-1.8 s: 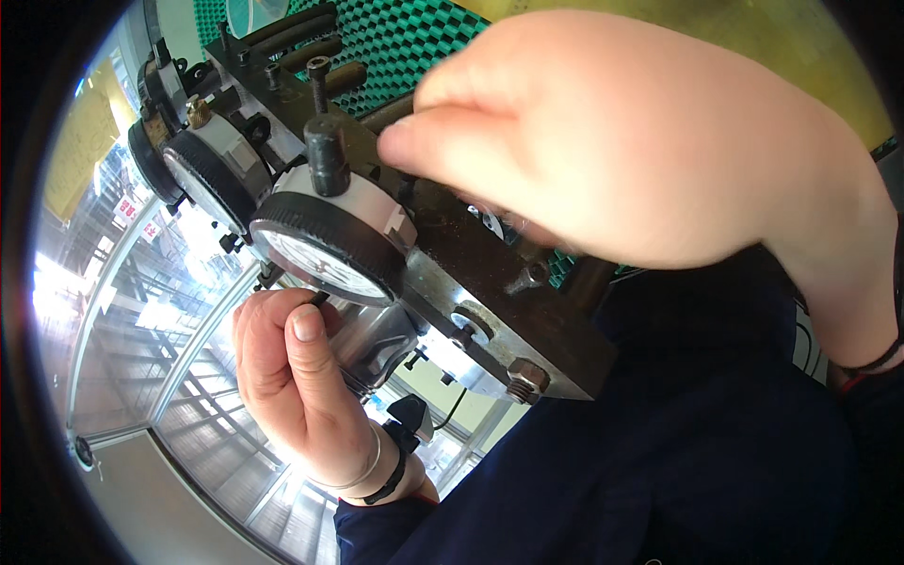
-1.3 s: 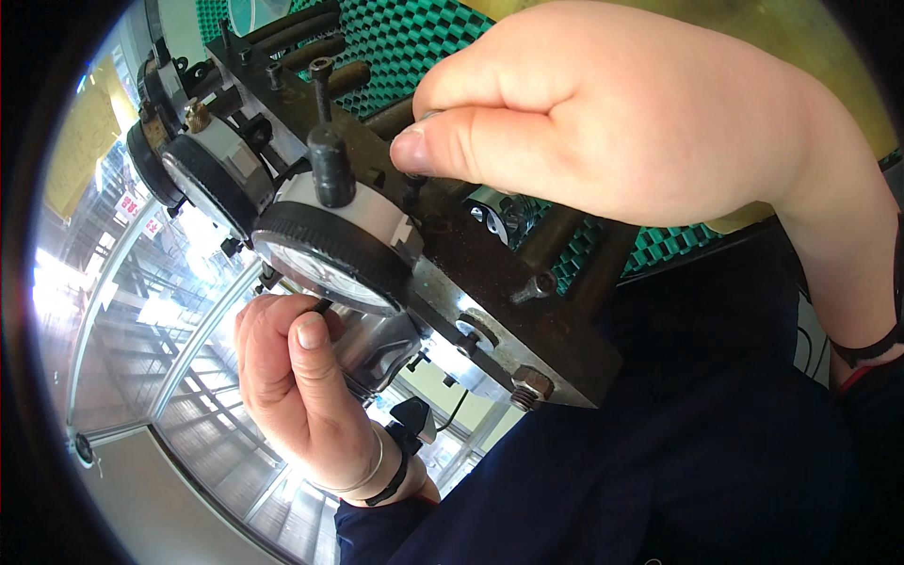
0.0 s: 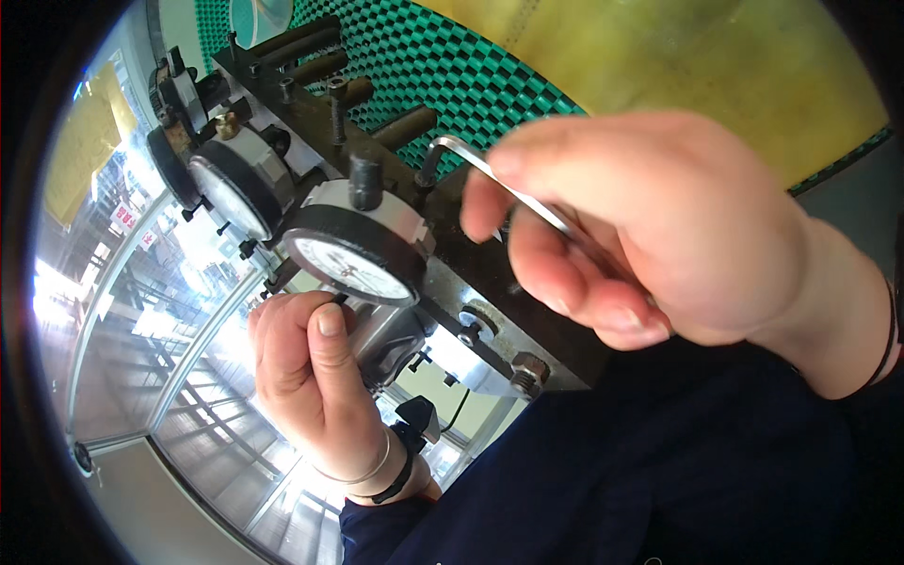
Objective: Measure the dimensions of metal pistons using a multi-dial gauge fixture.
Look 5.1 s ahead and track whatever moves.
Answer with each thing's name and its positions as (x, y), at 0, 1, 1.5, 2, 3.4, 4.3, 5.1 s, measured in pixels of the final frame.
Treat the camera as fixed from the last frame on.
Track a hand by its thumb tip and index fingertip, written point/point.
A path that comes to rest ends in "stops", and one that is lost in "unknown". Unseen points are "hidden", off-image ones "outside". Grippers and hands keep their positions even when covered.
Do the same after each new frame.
silver hex key: (525, 201) (414, 462) (408, 299) (386, 302) (391, 313) (403, 326) (393, 313)
grooved metal piston: (384, 343) (384, 343) (354, 338) (372, 357) (366, 352) (367, 372) (358, 377)
left hand: (326, 302)/(338, 302) (405, 480)/(381, 473) (407, 309)/(414, 292) (391, 308)/(393, 296) (402, 318)/(412, 293) (423, 317)/(435, 298) (404, 296)/(428, 289)
right hand: (487, 142)/(482, 233) (462, 488)/(454, 463) (363, 372)/(271, 296) (378, 377)/(316, 332) (330, 356)/(325, 357) (364, 411)/(265, 314) (365, 412)/(261, 313)

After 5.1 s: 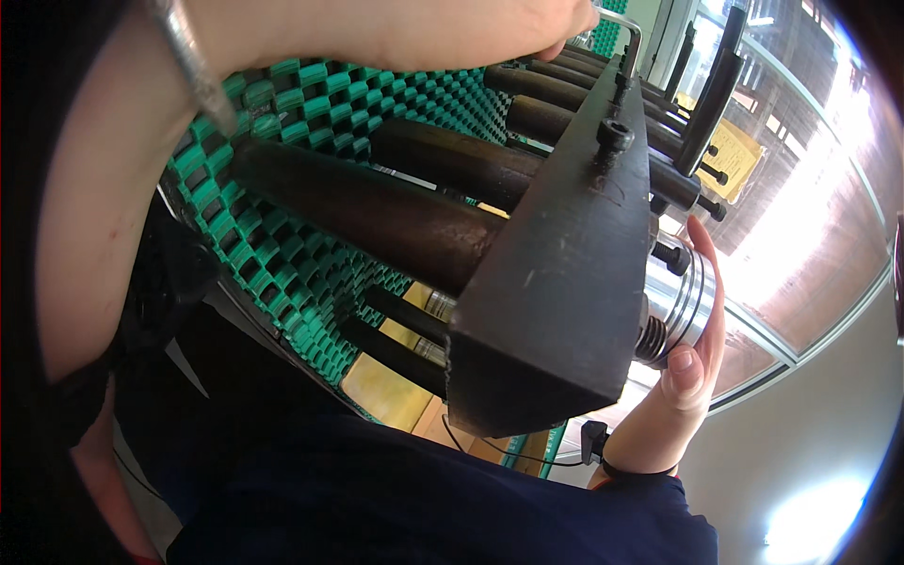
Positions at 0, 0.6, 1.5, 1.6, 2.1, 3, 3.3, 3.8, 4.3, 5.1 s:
silver hex key: (620, 23) (616, 21) (573, 33) (574, 28) outside (599, 57) (609, 55) outside hidden hidden
grooved metal piston: (679, 299) (676, 304) (633, 259) (633, 255) (637, 239) stops
dark steel post with long stop rod: (669, 152) (669, 152) (669, 152) (669, 152) (669, 152) (656, 149) (653, 146) (650, 142) (667, 157) (684, 170)
left hand: (562, 19)/(496, 65) (510, 13)/(516, 63) (551, 45)/(504, 60) (556, 41)/(513, 52) (591, 8)/(562, 19) (618, 48)/(571, 60) (619, 47)/(568, 59) outside/(584, 14) (653, 97)/(600, 84) outside
right hand: (685, 356)/(685, 228) (682, 357)/(682, 230) (655, 297)/(671, 219) (653, 292)/(670, 214) (654, 280)/(668, 207) (658, 161)/(639, 134) (656, 162)/(640, 134) (658, 162)/(640, 136) (673, 163)/(660, 135) (697, 187)/(693, 149)

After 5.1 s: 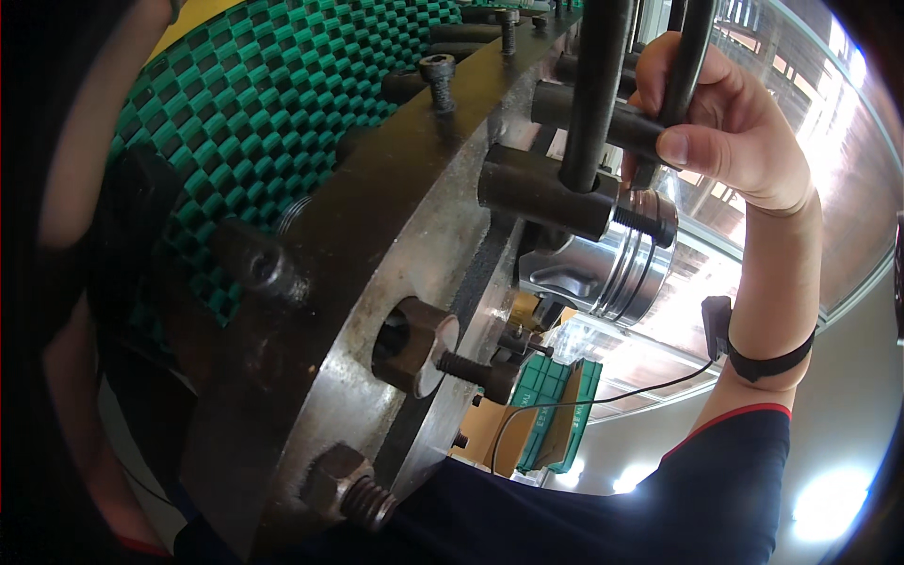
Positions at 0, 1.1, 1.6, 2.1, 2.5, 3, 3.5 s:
grooved metal piston: (599, 263) (599, 263) (599, 263) (599, 263) (599, 263) (622, 257) (619, 252)
dark steel post with long stop rod: (650, 134) (657, 127) (653, 124) (680, 126) (688, 136) stops
right hand: (668, 158)/(659, 103) (672, 152)/(660, 94) (657, 139)/(645, 83) (703, 141)/(676, 79) (650, 379)/(708, 189) (618, 324)/(682, 176) (618, 316)/(675, 176)

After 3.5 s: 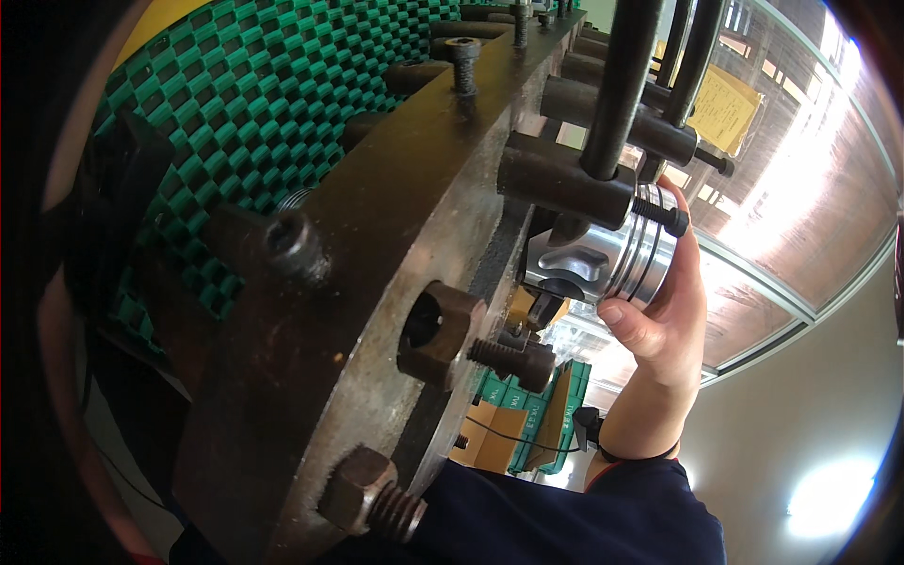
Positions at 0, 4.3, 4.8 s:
right hand: (600, 309)/(656, 180) (730, 255)/(699, 149) (610, 318)/(652, 181)

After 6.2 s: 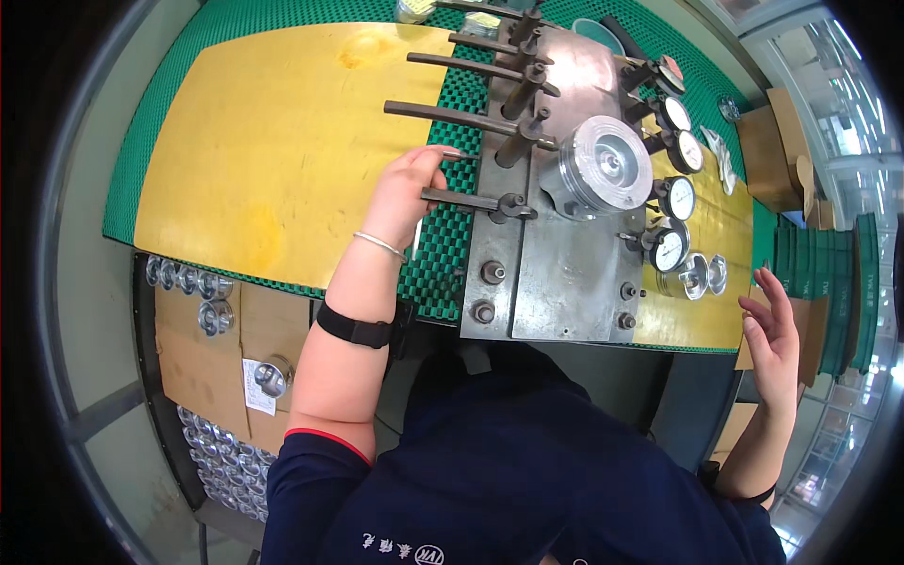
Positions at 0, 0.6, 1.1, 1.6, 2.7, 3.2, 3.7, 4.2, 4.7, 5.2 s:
silver hex key: (420, 223) (428, 167) (344, 237) (689, 327) (649, 240) (653, 242) (667, 250) (656, 252) (676, 217) (670, 235)
grooved metal piston: (599, 168) (599, 168) (599, 168) (599, 168) (604, 209) (590, 169) (621, 204) stops
dial gauge with brass knob: (679, 198) (679, 198) (679, 198) (679, 198) (679, 198) (679, 198) (670, 193) (667, 190) (665, 184) (664, 161)
left hand: (436, 151)/(458, 154) (442, 169)/(440, 156) (337, 173)/(349, 166) (659, 329)/(705, 263) (586, 250)/(625, 166) (597, 205)/(602, 100) (632, 176)/(635, 166) (638, 171)/(636, 169) (651, 163)/(636, 165) (664, 136)/(644, 132)
right hand: (750, 321)/(764, 273) (738, 337)/(753, 301) (688, 352)/(700, 307) (674, 337)/(660, 325) (644, 251)/(635, 244) (648, 247)/(639, 250) (670, 210)/(659, 238) (656, 203)/(652, 233) (681, 219)/(659, 236) (678, 206)/(664, 228)

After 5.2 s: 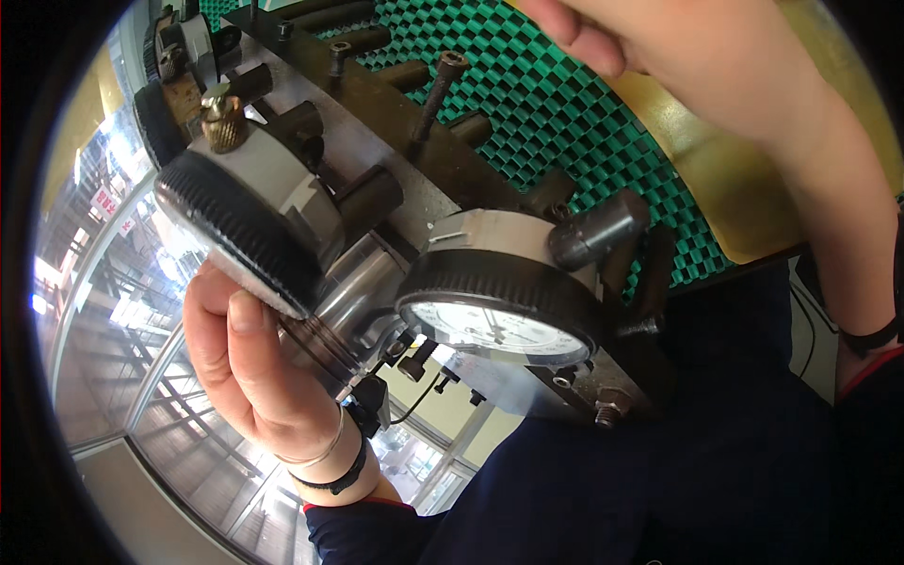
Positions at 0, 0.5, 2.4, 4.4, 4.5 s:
silver hex key: (583, 31) (661, 75) outside (717, 54) (707, 46)
dial gauge with brass knob: (250, 219) (250, 238) (269, 224) (351, 245) (371, 227)
left hand: (223, 307)/(241, 255) (221, 312)/(235, 259) (258, 390)/(229, 288) (380, 316)/(311, 259) (390, 310)/(322, 251)
right hand: outside/(547, 34) outside/(572, 27) unknown

